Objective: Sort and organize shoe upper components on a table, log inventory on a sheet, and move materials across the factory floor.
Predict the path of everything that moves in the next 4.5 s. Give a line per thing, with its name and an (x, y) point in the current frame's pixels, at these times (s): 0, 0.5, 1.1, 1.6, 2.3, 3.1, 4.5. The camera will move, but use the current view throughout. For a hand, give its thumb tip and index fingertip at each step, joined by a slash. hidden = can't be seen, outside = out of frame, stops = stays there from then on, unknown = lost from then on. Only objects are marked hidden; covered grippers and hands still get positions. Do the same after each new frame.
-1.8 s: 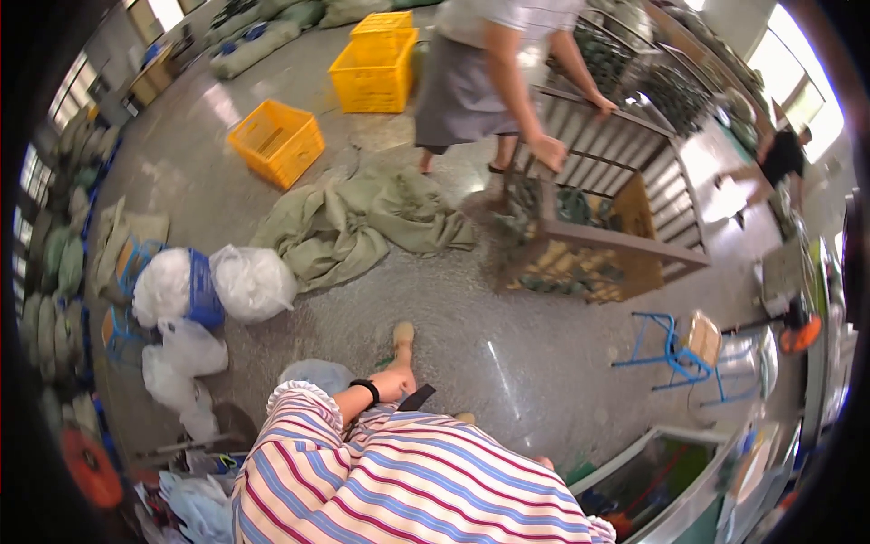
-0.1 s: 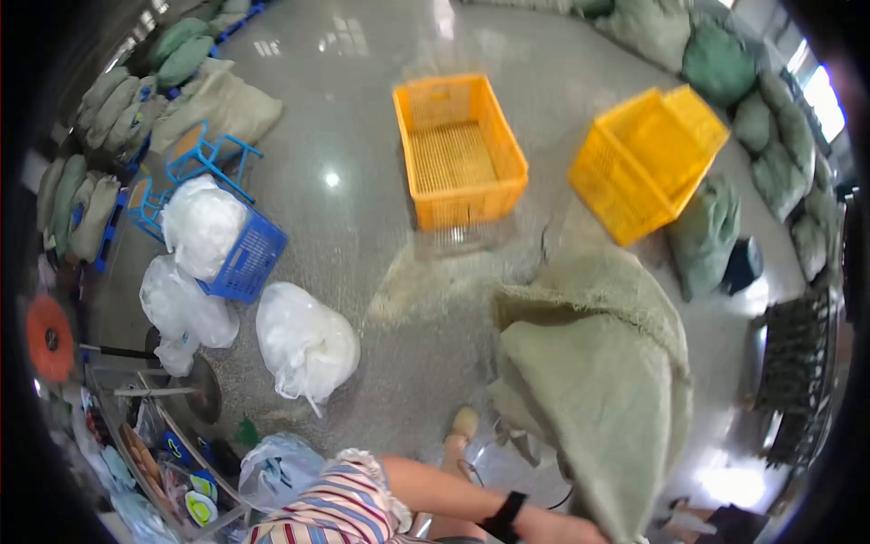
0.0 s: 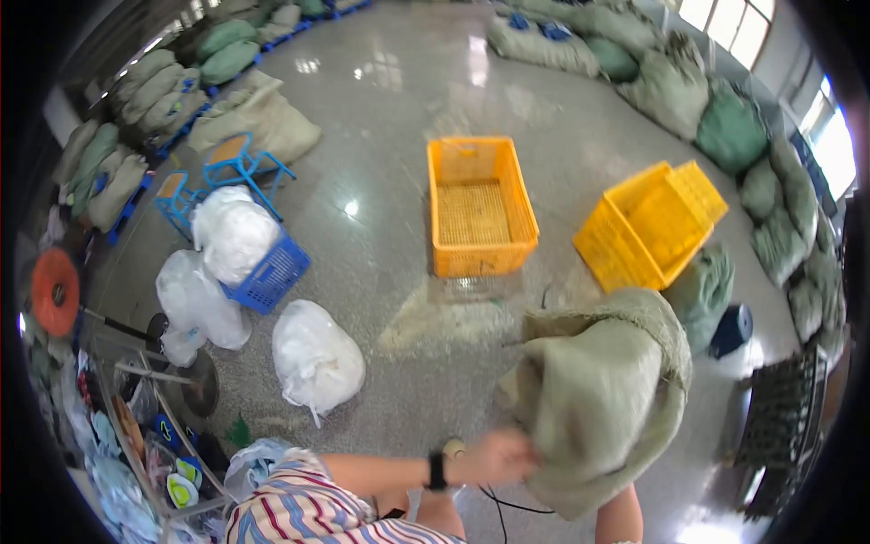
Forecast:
empty khaki woven sack: (598, 394) (536, 317) (275, 159) (330, 143) stops
left hand: (519, 475)/(530, 449) (375, 341)/(357, 299) (233, 86)/(226, 73) (498, 297)/(516, 297) (637, 271)/(638, 268) (682, 276)/(684, 260) (707, 303)/(705, 299)
right hand: (543, 411)/(539, 407) (379, 275)/(366, 275) (473, 351)/(475, 357) (447, 449)/(449, 447) (609, 423)/(605, 422) (687, 367)/(680, 367) (709, 322)/(706, 325)

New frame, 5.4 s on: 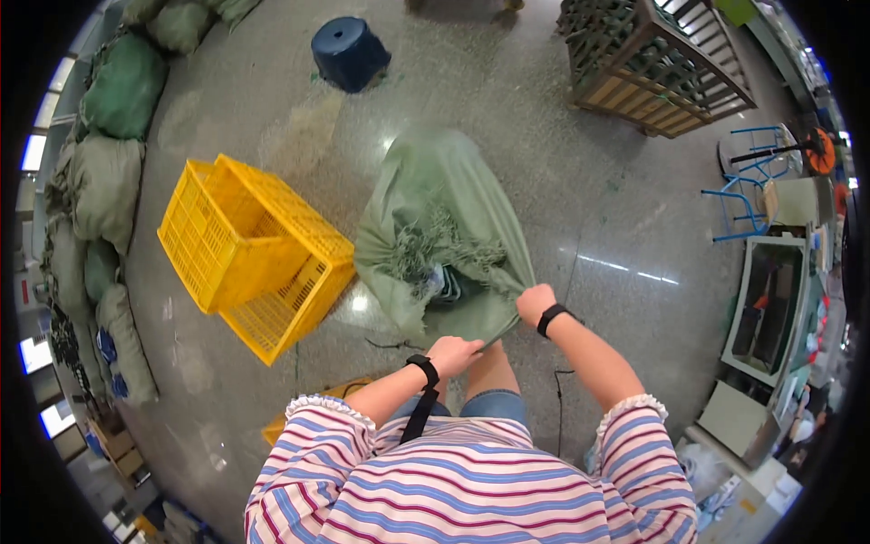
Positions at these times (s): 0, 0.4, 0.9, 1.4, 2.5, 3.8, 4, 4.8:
green woven sack with frayed opening: (442, 238) (428, 250) (432, 258) (426, 252) (483, 316) (623, 396) (636, 392) (663, 397)
left hand: (480, 357)/(474, 350) (416, 348)/(404, 339) (414, 361)/(406, 350) (370, 337)/(347, 324) (444, 391)/(433, 387) (623, 427)/(622, 423) (649, 411)/(641, 410) (673, 418)/(664, 418)
right hand: (524, 306)/(528, 310) (516, 321)/(520, 322) (534, 319)/(535, 317) (537, 319)/(526, 308) (573, 402)/(575, 401) (641, 523)/(639, 522) (655, 511)/(655, 510) (685, 462)/(686, 455)

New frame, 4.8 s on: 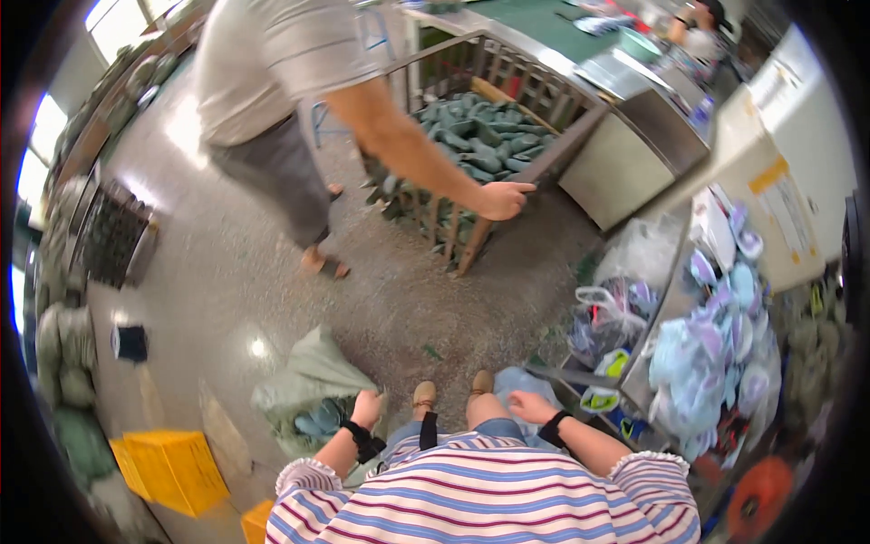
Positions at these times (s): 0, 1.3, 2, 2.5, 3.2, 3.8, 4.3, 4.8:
green woven sack with frayed opening: (313, 394) (354, 355) (327, 369) (316, 374) (300, 379) (357, 348) stops
translucent plastic bag of shoe uppers: hidden hidden (322, 363) (346, 362) (269, 422) (191, 295) (596, 14) (653, 28)
left hand: (386, 394)/(379, 400) (317, 388)/(311, 386) (329, 383)/(318, 376) (354, 358)/(345, 352) (335, 461)/(329, 455) (157, 386)/(138, 367) outside (596, 17)/(599, 18)
right hand: (510, 409)/(509, 398) (375, 319)/(364, 315) (345, 319)/(333, 319) (348, 330)/(334, 331) (341, 324)/(323, 334) (439, 267)/(423, 269) (598, 77)/(587, 68) (688, 18)/(683, 16)

